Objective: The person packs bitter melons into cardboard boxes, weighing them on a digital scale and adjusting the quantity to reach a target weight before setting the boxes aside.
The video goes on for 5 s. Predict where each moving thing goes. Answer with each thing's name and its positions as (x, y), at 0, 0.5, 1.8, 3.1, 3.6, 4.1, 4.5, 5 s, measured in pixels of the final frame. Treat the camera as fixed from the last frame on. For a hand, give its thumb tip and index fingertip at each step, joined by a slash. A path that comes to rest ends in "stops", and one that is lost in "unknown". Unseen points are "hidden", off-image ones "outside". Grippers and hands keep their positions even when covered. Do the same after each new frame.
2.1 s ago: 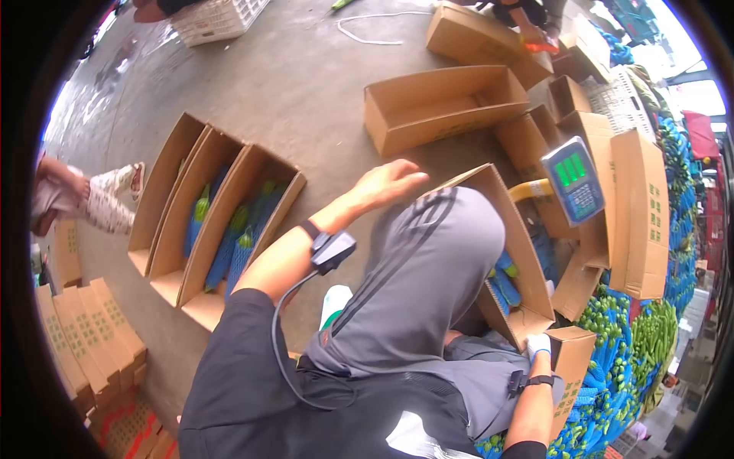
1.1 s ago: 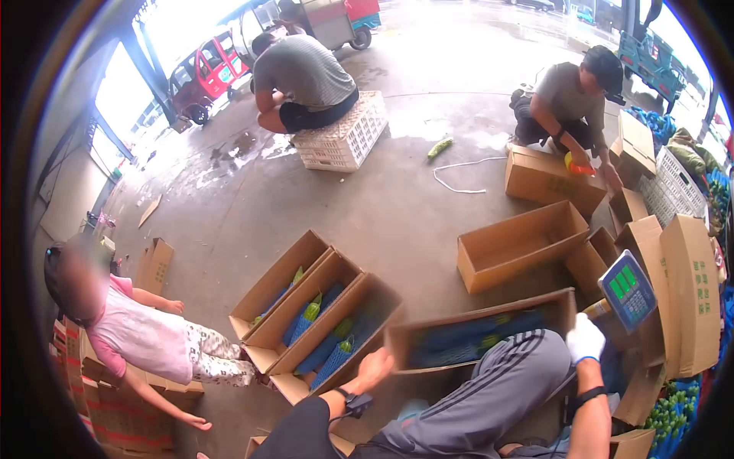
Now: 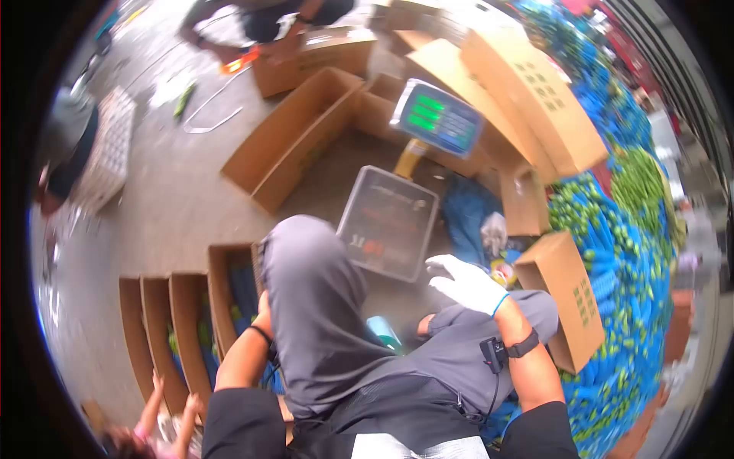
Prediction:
long open cardboard box: (292, 138) (292, 138) (300, 183) (395, 233) (407, 230) (404, 234) (407, 235) (399, 241)
empty cardboard box with green print: (562, 298) (562, 298) (562, 298) (576, 307) (582, 350) (530, 455) (538, 444) (538, 444)
bunch of bitter melons in blue netting: hidden hidden hidden hidden hidden hidden (521, 373) (520, 355)
left hand: (294, 299)/(300, 285) (261, 309)/(256, 298) (201, 250)/(207, 243) (320, 208)/(334, 188) (393, 200)/(401, 184) (383, 221)/(397, 209) (385, 222)/(399, 209) (397, 260)/(408, 248)
right hand: (437, 284)/(433, 263) (550, 318)/(552, 299) (559, 320)/(556, 312) (565, 322)/(558, 319) (591, 368)/(588, 369) outside (528, 383)/(537, 373) (518, 372)/(531, 351)

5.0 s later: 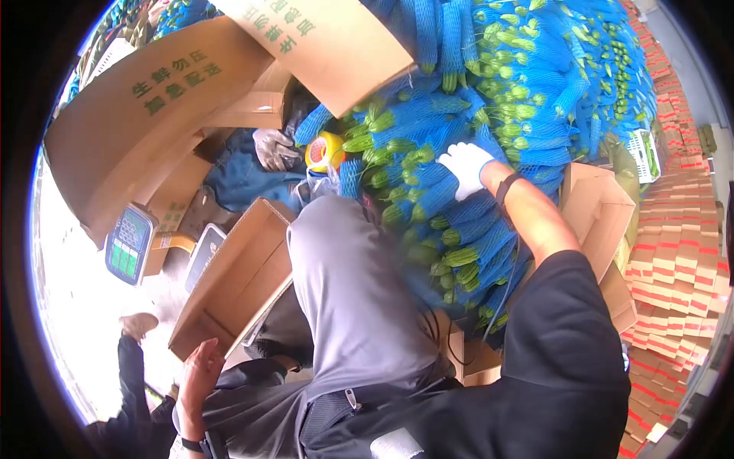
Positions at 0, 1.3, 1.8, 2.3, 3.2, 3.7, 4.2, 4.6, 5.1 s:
empty open cardboard box: (155, 115) (164, 194) (107, 371) (155, 393) (171, 375) stops
bunch of bitter melons in blue netting: (436, 186) (485, 130) (304, 30) (224, 300) (253, 300) (221, 323) (238, 305) stops
pair of bitter melons in blue netting: hidden hidden hidden hidden hidden hidden (485, 169) (490, 160) (467, 170)
left hand: (220, 361)/(213, 342) (149, 417)/(126, 406) unknown
right hand: (461, 197)/(445, 159) (464, 171)/(475, 135) (268, 124)/(257, 75) (211, 347)/(189, 319) (238, 322)/(231, 309) (207, 352)/(203, 333) (462, 127)/(472, 119) (489, 189)/(513, 176) (462, 186)/(456, 192)

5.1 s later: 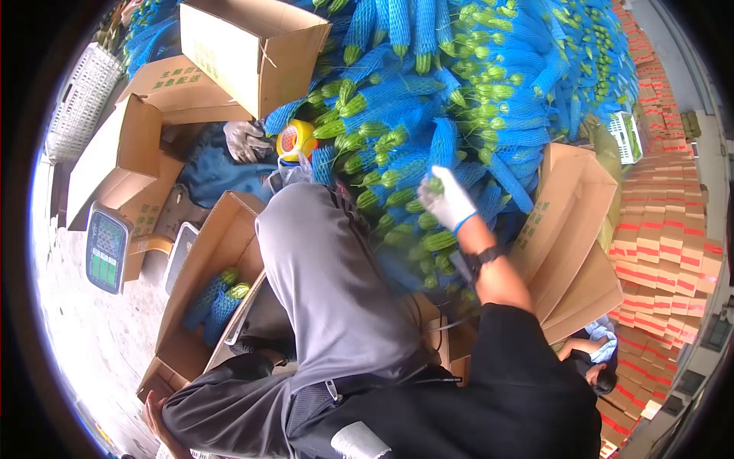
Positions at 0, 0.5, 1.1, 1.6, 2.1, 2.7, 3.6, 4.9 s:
long open cardboard box: (212, 287) (212, 287) (212, 287) (206, 303) (214, 295) (207, 303) (205, 302) (206, 293)
pair of bitter melons in blue netting: (442, 151) (417, 140) (456, 154) (171, 347) (229, 282) (201, 288) (213, 286) (213, 286)
left hand: (149, 405)/(149, 392) (150, 406)/(150, 393) (171, 393)/(158, 377) (254, 351)/(232, 321) (254, 345)/(242, 325) (252, 354)/(248, 342) (251, 357)/(242, 329) (269, 357)/(263, 332)
right hand: (437, 168)/(431, 175) (364, 166)/(385, 146) (481, 192)/(456, 182) (213, 385)/(210, 342) (249, 265)/(233, 244) (205, 310)/(208, 302) (196, 311)/(197, 306) (150, 290)/(138, 257)

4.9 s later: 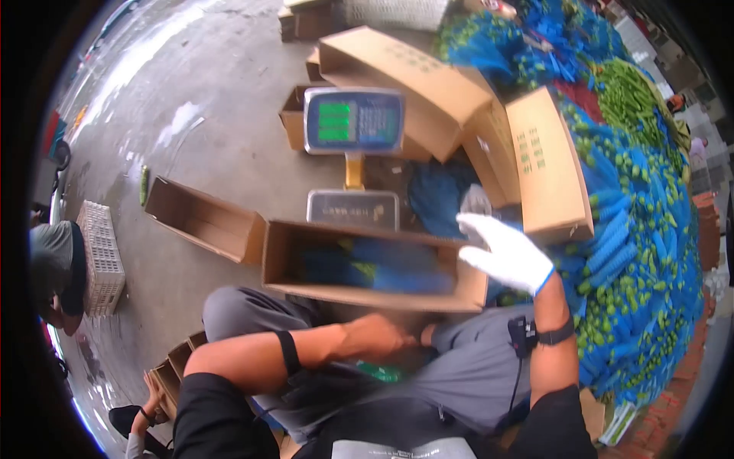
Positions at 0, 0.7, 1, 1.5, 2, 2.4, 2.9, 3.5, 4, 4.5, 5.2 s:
single bitter melon in blue netting: hidden hidden hidden hidden hidden hidden hidden (524, 349) (509, 337) (563, 354) (580, 339)
left hand: (396, 357)/(411, 339) (403, 331)/(412, 313) (383, 296)/(389, 275) (389, 298)/(393, 285) (337, 273)/(343, 254) (342, 290)/(349, 271) (337, 292)/(343, 274) (341, 296)/(351, 279) (345, 296)/(359, 279) (364, 283)/(370, 266) (369, 281)/(372, 259)
right hand: (464, 254)/(465, 219) (470, 250)/(471, 218) (469, 256)/(472, 220) (419, 240)/(417, 224) (599, 294)/(605, 265) (528, 323)/(524, 324) (567, 305)/(553, 302) (531, 350)/(533, 344) (493, 323)/(493, 320) (561, 351)/(573, 342) (620, 378)/(620, 367)

